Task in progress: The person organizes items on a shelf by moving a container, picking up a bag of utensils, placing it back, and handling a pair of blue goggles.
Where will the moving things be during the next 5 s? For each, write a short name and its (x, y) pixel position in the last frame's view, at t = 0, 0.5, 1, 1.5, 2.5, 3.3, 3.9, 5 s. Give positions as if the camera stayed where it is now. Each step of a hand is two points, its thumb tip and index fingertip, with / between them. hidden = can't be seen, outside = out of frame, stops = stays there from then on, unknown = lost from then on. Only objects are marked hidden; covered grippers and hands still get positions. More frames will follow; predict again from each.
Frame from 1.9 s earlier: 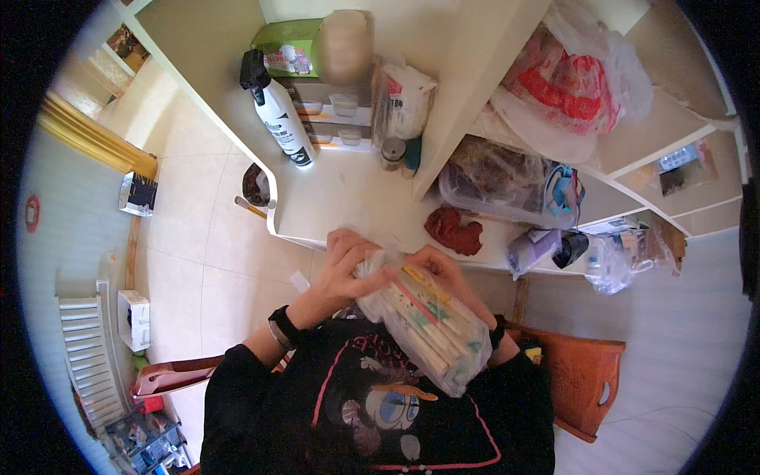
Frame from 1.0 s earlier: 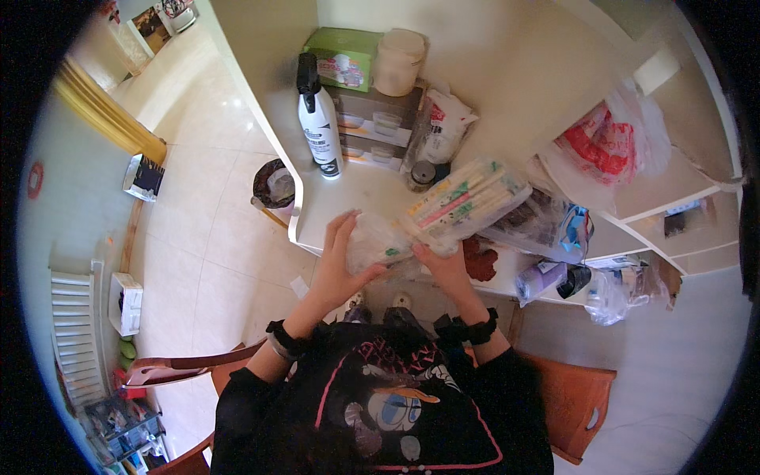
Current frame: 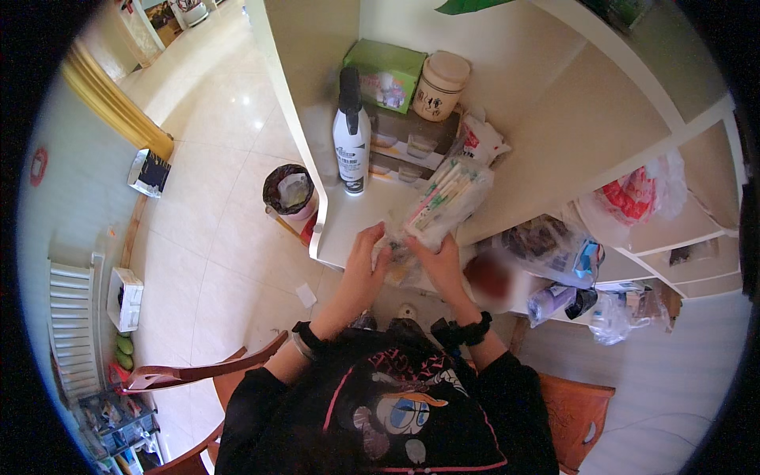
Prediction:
clear plastic bag of disposable chopsticks: (446, 204) (429, 213) (414, 214) (396, 166) (386, 214) (409, 221) (399, 224) (411, 223)
left hand: (385, 247)/(383, 226) (403, 251)/(395, 229) (400, 256)/(388, 230) (397, 207)/(382, 188) (372, 216)/(374, 204) (391, 265)/(400, 225) (383, 263)/(398, 225) (398, 267)/(380, 222)
right hand: (408, 240)/(420, 224) (406, 261)/(417, 235) (400, 264)/(405, 241) (392, 201)/(410, 185) (391, 224)/(406, 197) (409, 253)/(416, 238) (427, 261)/(425, 255) (406, 257)/(407, 242)

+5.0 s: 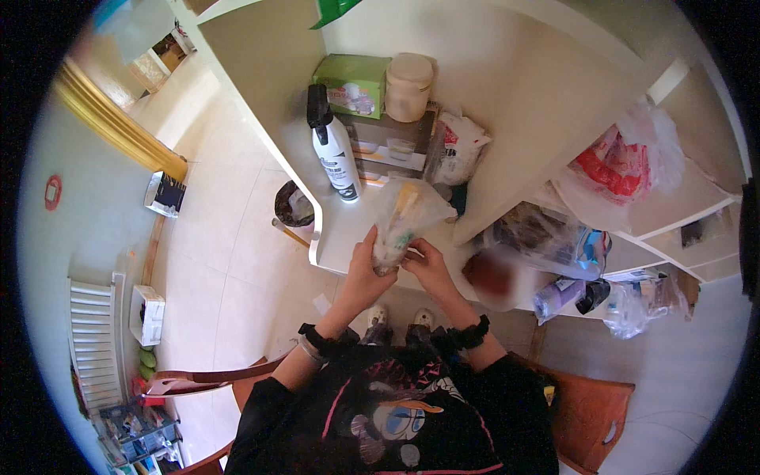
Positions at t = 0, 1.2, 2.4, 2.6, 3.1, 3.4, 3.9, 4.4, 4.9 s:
clear plastic bag of disposable chopsticks: (401, 226) (379, 165) (385, 232) (384, 230) (382, 225) (381, 225) (385, 159) (372, 160) (360, 162)
left hand: (392, 270)/(371, 227) (367, 201)/(357, 190) (374, 259)/(371, 247) (366, 258)/(367, 244) (359, 248)/(357, 235) (355, 249)/(352, 237) (376, 226)/(366, 196) (369, 213)/(362, 198) (362, 211)/(359, 196)
right hand: (398, 259)/(400, 244) (369, 196)/(384, 174) (390, 244)/(390, 219) (392, 251)/(394, 220) (392, 241)/(389, 210) (393, 241)/(393, 212) (373, 196)/(402, 172) (371, 200)/(389, 179) (361, 195)/(377, 180)

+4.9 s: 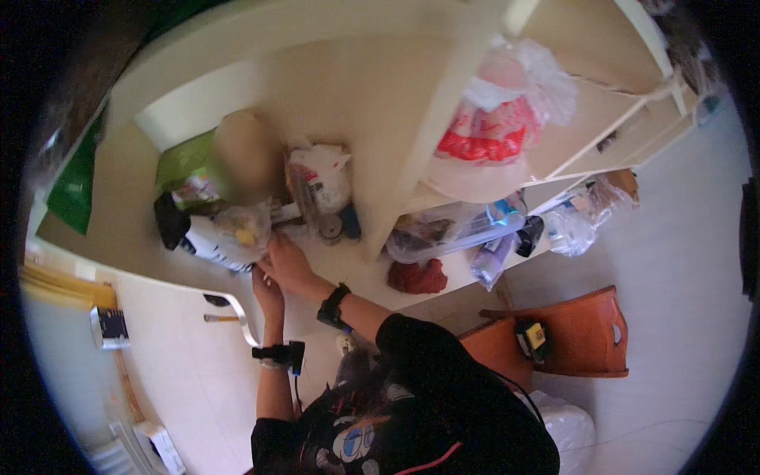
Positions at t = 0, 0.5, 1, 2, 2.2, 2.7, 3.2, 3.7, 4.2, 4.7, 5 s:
clear plastic bag of disposable chopsticks: (246, 230) (238, 236) (257, 234) (263, 306) (266, 321) (309, 298) (349, 333) (334, 324) (327, 329) (300, 337) (275, 301)
left hand: (272, 272)/(263, 259) (266, 276)/(260, 266) (267, 291)/(258, 283) (271, 303)/(249, 289) (311, 304)/(282, 281) (319, 301)/(299, 284) (316, 317)/(332, 297) (324, 328)/(310, 308) (333, 332)/(326, 313) (319, 336)/(302, 326) (300, 311)/(290, 301)
right hand: (262, 261)/(269, 240) (260, 265)/(268, 235) (278, 266)/(288, 235) (277, 272)/(283, 247) (314, 301)/(305, 275) (357, 334)/(354, 310) (366, 315)/(358, 312) (364, 330)/(346, 317) (363, 313)/(343, 311) (353, 328)/(347, 304) (326, 322)/(316, 284)

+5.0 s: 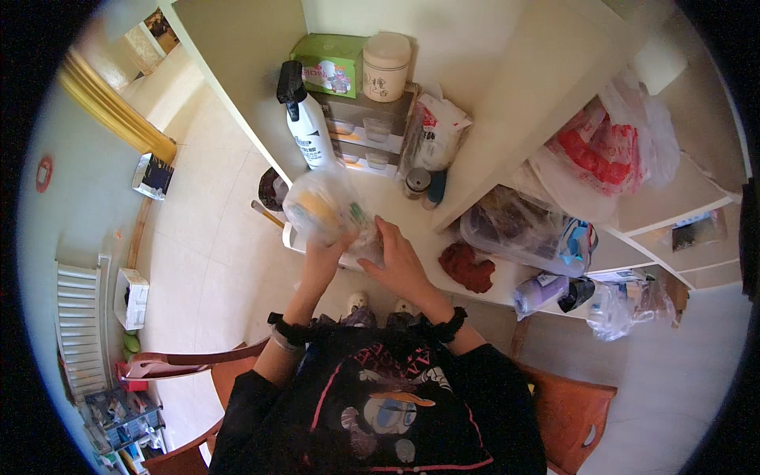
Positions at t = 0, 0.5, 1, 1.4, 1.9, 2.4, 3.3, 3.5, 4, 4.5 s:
clear plastic bag of disposable chopsticks: (332, 214) (349, 222) (355, 231) (365, 245) (335, 246) (362, 226) (385, 189) stops
small glass jar with metal lid: (416, 183) (416, 183) (416, 183) (414, 183) (407, 188) (413, 235) (420, 256) (421, 254) (427, 260) (429, 265)
left hand: (349, 236)/(345, 223) (355, 225)/(356, 220) (356, 236)/(356, 236) (353, 240)/(352, 239) (332, 248)/(328, 239) (358, 227)/(359, 225) (380, 196)/(382, 207) (377, 211)/(384, 198) (386, 206)/(410, 197) (381, 207)/(407, 188)
right hand: (367, 258)/(378, 219) (385, 248)/(383, 216) (384, 253)/(387, 223) (406, 195)/(428, 174) (402, 195)/(416, 173) (408, 246)/(429, 217) (415, 270)/(439, 239) (413, 268)/(438, 238) (421, 274)/(444, 245) (420, 279)/(445, 251)

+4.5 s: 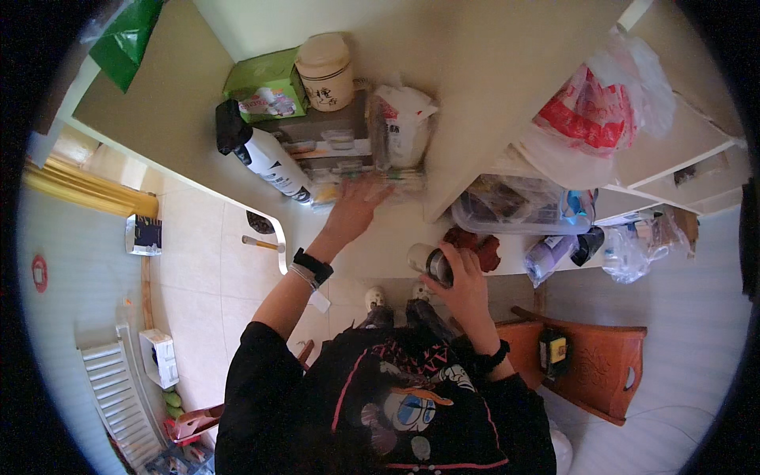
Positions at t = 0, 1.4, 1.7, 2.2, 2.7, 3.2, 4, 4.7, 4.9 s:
clear plastic bag of disposable chopsticks: (366, 186) (343, 258) stops
small glass jar with metal lid: (430, 262) (399, 254) (342, 193) (325, 186) stops
small container with teal lid: hidden hidden hidden hidden (352, 195) (353, 194) (398, 188) (413, 181) (416, 175)
left hand: (368, 209)/(387, 183) (344, 269)/(359, 251) stops
right hand: (425, 277)/(442, 243) (389, 268)/(396, 229) (343, 211)/(351, 175) (329, 207)/(342, 175) (358, 205)/(359, 172) (372, 205)/(363, 175) (411, 206)/(405, 180) (416, 187)/(415, 171) (417, 182)/(418, 165)

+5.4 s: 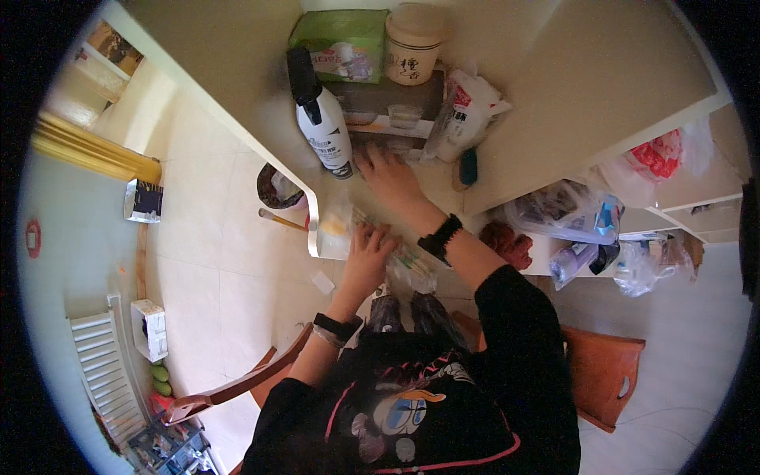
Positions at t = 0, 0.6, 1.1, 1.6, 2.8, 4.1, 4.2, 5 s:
clear plastic bag of disposable chopsticks: (378, 243) (377, 243) (374, 242) (355, 231) (480, 238) (334, 136) stops
small glass jar with metal lid: (367, 164) (441, 174) (441, 165) stops
white spray bottle with black trigger: (322, 120) (322, 120) (322, 120) (322, 120) (317, 122) (288, 287) (289, 285) (295, 274)
left hand: (379, 259)/(397, 239) (379, 261)/(397, 241) (374, 260)/(389, 229) (370, 266)/(363, 257) (348, 140)/(291, 125) (326, 289)/(284, 284) (326, 288)/(284, 284) (332, 282)/(289, 275)
right hand: (374, 173)/(365, 156) (445, 175)/(443, 159) (439, 176)/(439, 158) (377, 259)/(386, 225) (451, 276)/(462, 237) (325, 176)/(345, 146) (327, 175)/(347, 146) (346, 180)/(365, 140)

